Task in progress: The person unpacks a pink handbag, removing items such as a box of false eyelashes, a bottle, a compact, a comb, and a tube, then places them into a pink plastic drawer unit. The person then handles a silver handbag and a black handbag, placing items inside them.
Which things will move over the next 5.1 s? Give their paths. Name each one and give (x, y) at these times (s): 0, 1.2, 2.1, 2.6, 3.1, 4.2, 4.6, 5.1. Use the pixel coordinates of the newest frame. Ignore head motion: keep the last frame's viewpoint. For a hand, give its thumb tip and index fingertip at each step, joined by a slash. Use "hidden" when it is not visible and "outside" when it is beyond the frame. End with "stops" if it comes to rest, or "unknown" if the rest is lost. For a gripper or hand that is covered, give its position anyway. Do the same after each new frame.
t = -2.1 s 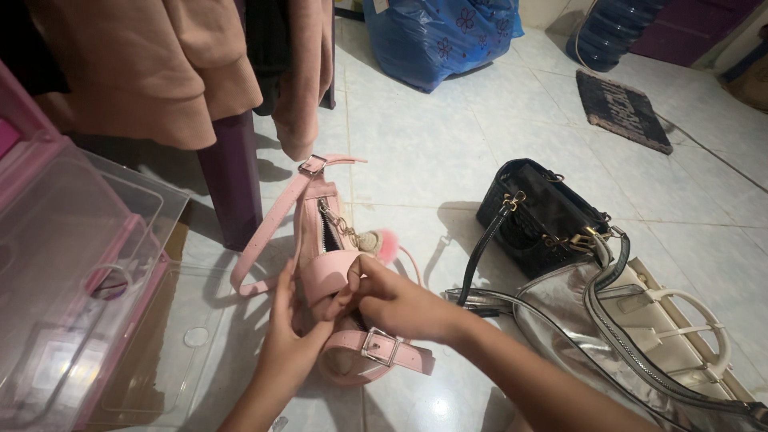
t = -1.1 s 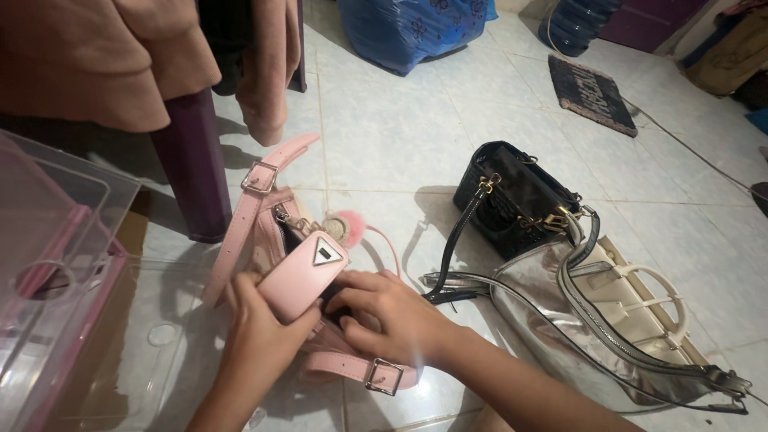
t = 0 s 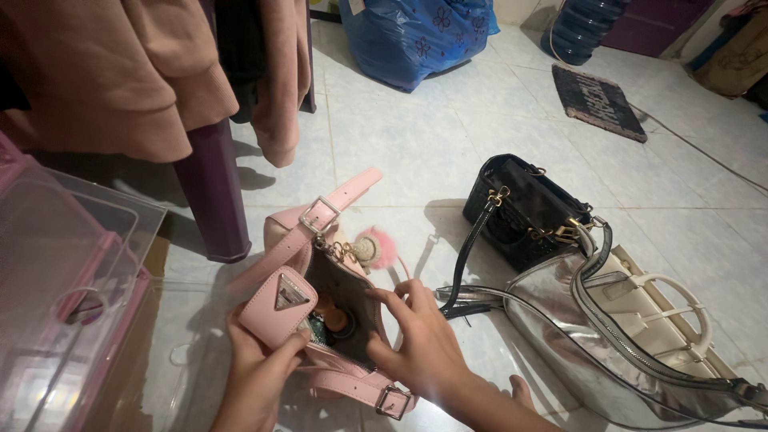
pink handbag: (330, 306) (317, 309) (305, 299) (300, 277) (215, 332) (215, 332) (318, 256) (336, 268)
orange and white contact lens case: (331, 314) hidden (339, 294) (381, 226) (172, 193) outside hidden hidden
left hand: (301, 329)/(261, 306) (281, 339)/(240, 310) (277, 320)/(235, 293) (305, 299)/(274, 259) (159, 324)/(156, 283) (215, 296)/(186, 248) (313, 294)/(292, 264) (330, 308)/(291, 267)
right hand: (374, 340)/(370, 290) (341, 335)/(324, 328) (345, 291)/(357, 271) (393, 234)/(385, 219) (199, 224)/(183, 183) (374, 226)/(360, 212) (370, 280)/(361, 266) (340, 302)/(356, 295)

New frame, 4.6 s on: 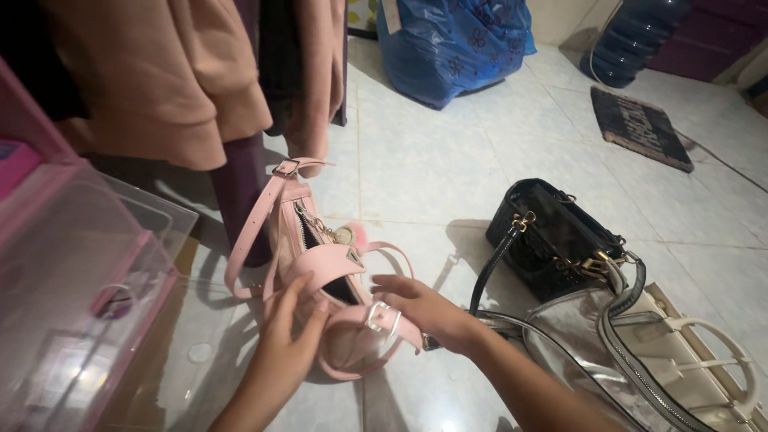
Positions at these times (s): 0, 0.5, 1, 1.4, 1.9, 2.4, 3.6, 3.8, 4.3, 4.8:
pink handbag: (324, 276) (343, 288) (340, 315) (333, 309) (336, 328) (326, 315) (325, 320) (320, 316) (323, 300) (300, 286)
small green bottle with black cap: hidden hidden hidden hidden (324, 344) hidden (328, 332) (331, 326) (387, 260) (316, 219)
left hand: (324, 307)/(307, 275) (340, 324)/(306, 278) (335, 324)/(306, 277) (301, 313)/(276, 290) (307, 334)/(278, 301) (294, 344)/(257, 309) (287, 333)/(262, 309) (290, 328)/(265, 305) (304, 320)/(275, 284) (261, 317)/(263, 308)
right hand: (382, 299)/(375, 283) (349, 319)/(368, 312) (368, 367)/(346, 316) (388, 333)/(383, 293) (372, 361)/(371, 311) (347, 351)/(318, 329) (338, 357)/(332, 348) (326, 342)/(335, 312) (414, 257)/(401, 253) (368, 211)/(341, 218)

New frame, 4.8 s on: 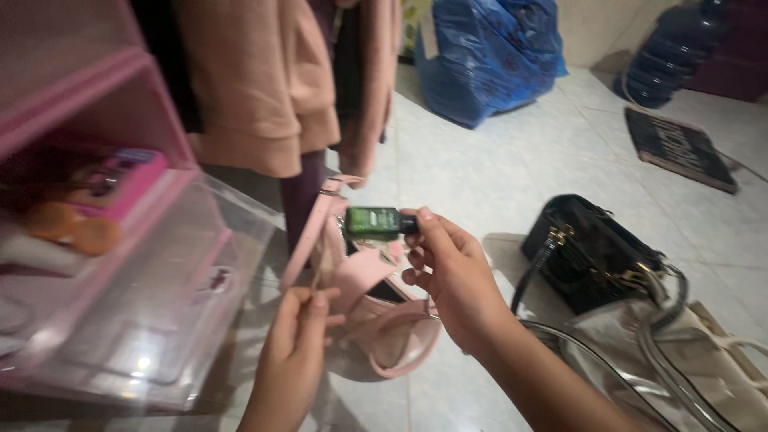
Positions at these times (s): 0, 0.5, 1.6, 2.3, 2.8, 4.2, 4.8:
pink handbag: (366, 288) (366, 288) (370, 279) (387, 314) (395, 340) (386, 333) (387, 336)
small green bottle with black cap: (380, 222) (27, 228) hidden hidden hidden hidden hidden
small round jar with black lid: (402, 345) (402, 345) (402, 345) (402, 345) (402, 345) hidden (460, 327)
left hand: (321, 308)/(321, 302) (92, 312)/(69, 272) (373, 313)/(345, 282) (361, 324)/(334, 292) (367, 350)/(342, 314) (364, 356)/(336, 317) (372, 338)/(343, 300)
right hand: (427, 215)/(401, 222) (77, 196)/(94, 203) (453, 264)/(439, 262) (427, 318)/(435, 295) (437, 372)/(439, 346) (399, 358)/(388, 343) (460, 348)/(461, 314)

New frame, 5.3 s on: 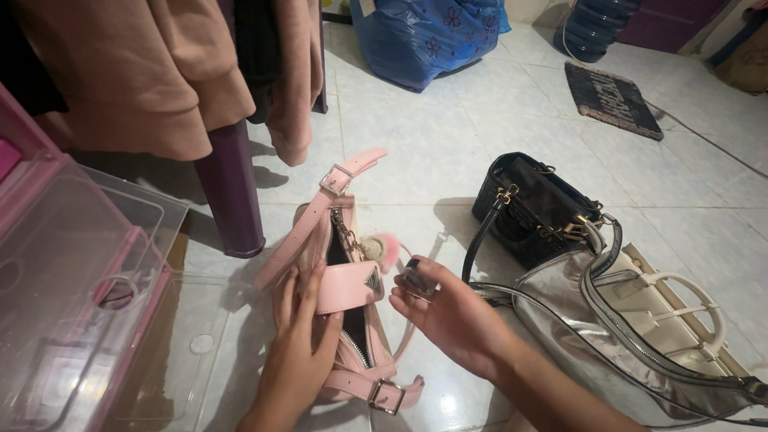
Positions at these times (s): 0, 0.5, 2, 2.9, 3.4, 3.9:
pink handbag: (342, 298) (320, 272) (302, 271) (318, 263) (328, 273) (331, 271)
small round jar with black lid: (418, 278) (395, 262) outside hidden hidden hidden
left hand: (338, 315)/(316, 262) (322, 298)/(305, 270) (221, 316)/(236, 287) (313, 313)/(290, 273) (258, 283)/(251, 261) (256, 288)/(267, 244)
right hand: (422, 268)/(410, 262) (396, 271)/(388, 242) (342, 210)/(337, 196) (361, 270)/(346, 235) (343, 322)/(342, 300) (343, 339)/(339, 308)

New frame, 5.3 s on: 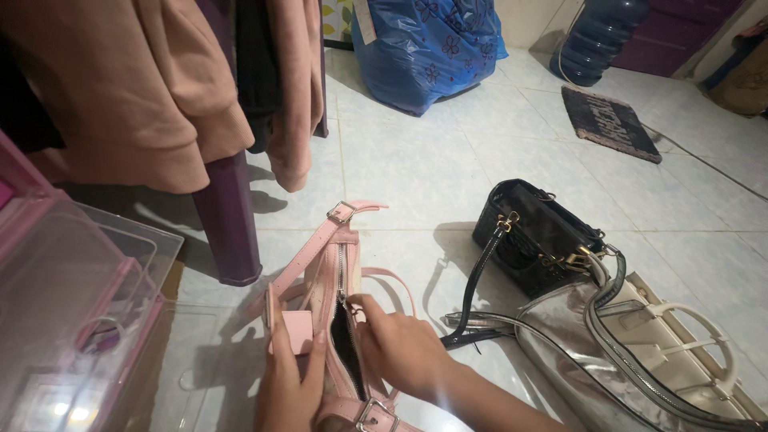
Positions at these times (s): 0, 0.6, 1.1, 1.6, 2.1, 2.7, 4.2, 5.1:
pink handbag: (336, 324) (335, 330) (353, 340) (354, 337) (341, 343) (341, 347) (398, 208) (384, 200)
left hand: (320, 339)/(271, 297) (314, 335)/(252, 301) (326, 350)/(338, 347) (365, 368)/(351, 311) (350, 374)/(341, 316) (349, 373)/(340, 318) (402, 199)/(400, 190) (420, 222)/(384, 179)
right hand: (365, 337)/(356, 304) (382, 372)/(354, 385) (404, 383)/(400, 400) (399, 324)/(393, 331) (379, 351)/(375, 349) (373, 337)/(371, 352) (393, 198)/(431, 186) (470, 205)/(453, 194)

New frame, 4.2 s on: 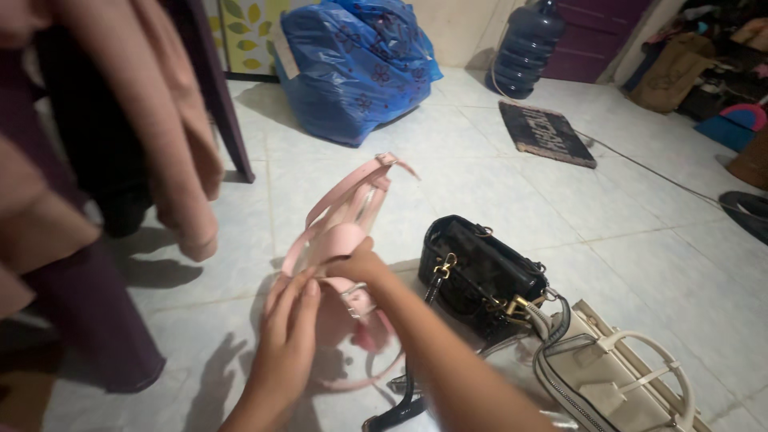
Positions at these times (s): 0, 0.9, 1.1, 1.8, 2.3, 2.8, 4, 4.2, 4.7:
pink handbag: (340, 264) (320, 260) (338, 261) stops
silver handbag: (540, 390) (540, 390) (540, 390) outside (563, 398) (336, 413) outside outside (282, 431)
left hand: (309, 291)/(311, 273) (335, 316)/(285, 268) (424, 331)/(381, 273) (624, 372)/(616, 330) (571, 376)/(560, 338) outside outside outside outside
right hand: (317, 269)/(367, 243) (400, 278)/(380, 265) (525, 264)/(491, 262) outside outside (497, 348)/(488, 358) (315, 374)/(330, 316) (304, 336)/(299, 333) (348, 327)/(345, 321)

